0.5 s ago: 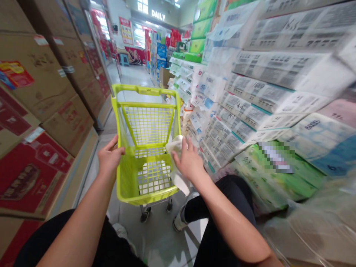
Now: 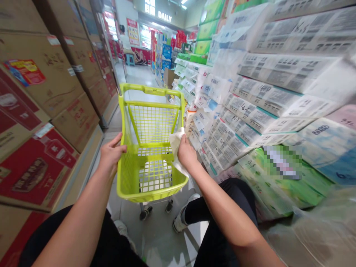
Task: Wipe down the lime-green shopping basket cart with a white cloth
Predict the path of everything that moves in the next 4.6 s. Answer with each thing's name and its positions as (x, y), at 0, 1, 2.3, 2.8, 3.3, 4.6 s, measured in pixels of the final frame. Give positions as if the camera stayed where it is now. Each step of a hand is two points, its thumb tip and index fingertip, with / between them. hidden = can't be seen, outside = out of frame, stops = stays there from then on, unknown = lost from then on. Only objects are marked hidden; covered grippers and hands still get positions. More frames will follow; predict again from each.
lime-green shopping basket cart: (153, 147) (158, 156) (155, 161) (157, 159) (157, 157) (159, 163)
white cloth: (178, 150) (184, 157) (182, 136) (182, 136) hidden (185, 126)
left hand: (128, 149)/(120, 134) (139, 147)/(133, 130) (129, 153)/(130, 133) stops
right hand: (184, 147)/(184, 134) (186, 160)/(191, 141) (185, 139)/(192, 122) (185, 139)/(192, 125) unknown

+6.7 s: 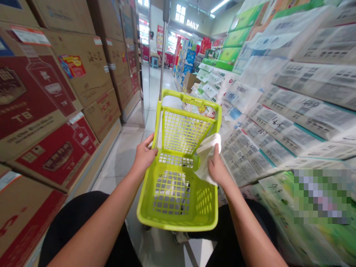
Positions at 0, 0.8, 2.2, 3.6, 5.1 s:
lime-green shopping basket cart: (180, 163) (173, 161) (173, 166) (179, 164) (159, 139)
white cloth: (207, 156) (203, 154) (203, 177) (211, 147) hidden
left hand: (156, 152)/(154, 133) (150, 151)/(149, 132) (150, 153)/(150, 133) (156, 153)/(155, 134) (182, 175)/(174, 155)
right hand: (209, 160)/(219, 144) (204, 154)/(204, 140) (206, 174)/(206, 158) (212, 149)/(216, 133) unknown

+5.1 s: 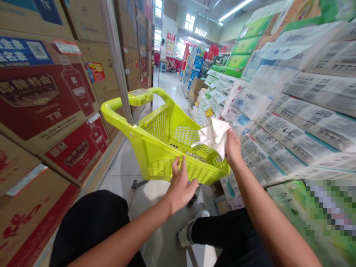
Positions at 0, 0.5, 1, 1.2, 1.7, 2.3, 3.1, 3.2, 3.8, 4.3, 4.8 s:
lime-green shopping basket cart: (170, 141) (169, 143) (174, 143) (173, 141) (169, 139) (185, 133) (185, 133) (185, 133) (181, 139) (182, 139) (184, 141)
white cloth: hidden (210, 151) (236, 157) (255, 162) (238, 161) (207, 159) (203, 166) (210, 171) (216, 169) (216, 165) (218, 165)
left hand: (193, 177)/(185, 158) (144, 153)/(151, 131) (193, 168)/(196, 152) (198, 172)/(204, 153) (221, 177)/(222, 149) (194, 111)/(190, 131) (161, 133)/(158, 120) (170, 141)/(169, 139) (164, 139)/(151, 151) (168, 144)/(159, 159) (172, 145)/(163, 159)

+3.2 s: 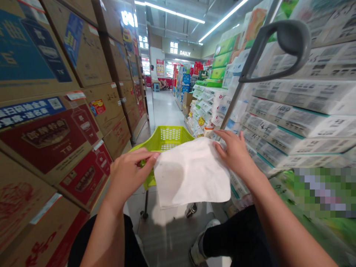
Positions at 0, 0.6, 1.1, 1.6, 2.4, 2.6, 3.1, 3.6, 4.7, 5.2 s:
lime-green shopping basket cart: (167, 145) (168, 150) (169, 150) (171, 151) (171, 152) (171, 152) (171, 151) (169, 150) (172, 152) (180, 148)
white cloth: (192, 173) (201, 171) (202, 167) (204, 168) (206, 167) (204, 167) (209, 163) (205, 167) (206, 163) (208, 167)
left hand: (156, 154)/(157, 152) (152, 153)/(145, 165) (156, 157)/(151, 169) (159, 157)/(155, 169) (160, 158)/(156, 170) (159, 158)/(155, 170) (163, 159)/(159, 171) (164, 157)/(163, 168) (153, 161)/(159, 155) (152, 166)/(162, 166)
right hand: (216, 141)/(212, 133) (191, 154)/(201, 161) (198, 145)/(204, 159) (205, 151)/(209, 160) (205, 149)/(210, 160) (205, 148)/(210, 160) (205, 159)/(202, 151) (179, 148)/(186, 156) (181, 164)/(180, 151) (165, 159)/(175, 166)

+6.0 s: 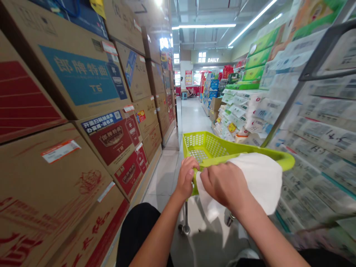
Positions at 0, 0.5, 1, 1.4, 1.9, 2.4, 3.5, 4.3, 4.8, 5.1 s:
lime-green shopping basket cart: (210, 153) (213, 154) (212, 154) (215, 154) (214, 155) (212, 157) (217, 167) stops
white cloth: (248, 180) (241, 172) (242, 174) (250, 185) (243, 169) (247, 168) (259, 205) (254, 175) (279, 170) (234, 183)
left hand: (193, 168)/(198, 173) (192, 168)/(198, 173) (194, 168)/(199, 173) (200, 172)/(207, 173) (202, 171)/(210, 166) (200, 172)/(199, 154) (204, 182)/(194, 180) (209, 184)/(198, 184) (202, 185)/(196, 181) (201, 184)/(197, 181)
right hand: (207, 169)/(211, 179) (209, 175)/(207, 178) (209, 173)/(207, 176) (210, 168)/(216, 176) (215, 167)/(215, 176) (214, 175)/(224, 183) (257, 166)/(259, 157) (246, 135)/(252, 135) (244, 165)/(252, 169) (208, 180)/(211, 180)

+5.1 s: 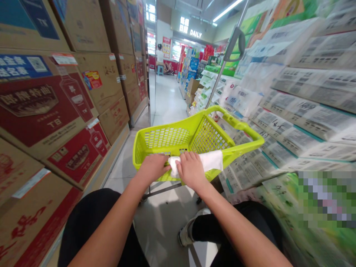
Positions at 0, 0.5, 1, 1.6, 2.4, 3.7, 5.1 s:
white cloth: (201, 162) (223, 155) (203, 161) (176, 166) (189, 165) (186, 167) (211, 158)
left hand: (170, 166)/(167, 163) (161, 156)/(155, 163) (155, 150)/(152, 160) (164, 155)/(154, 166) (170, 162)/(161, 164) (164, 169)/(158, 167) (164, 168)/(156, 169)
right hand: (177, 161)/(181, 161) (209, 152)/(210, 153) (197, 157)/(199, 151) (167, 167)/(169, 156) (180, 166)/(182, 157) (183, 162)/(181, 160) (208, 151)/(206, 153)

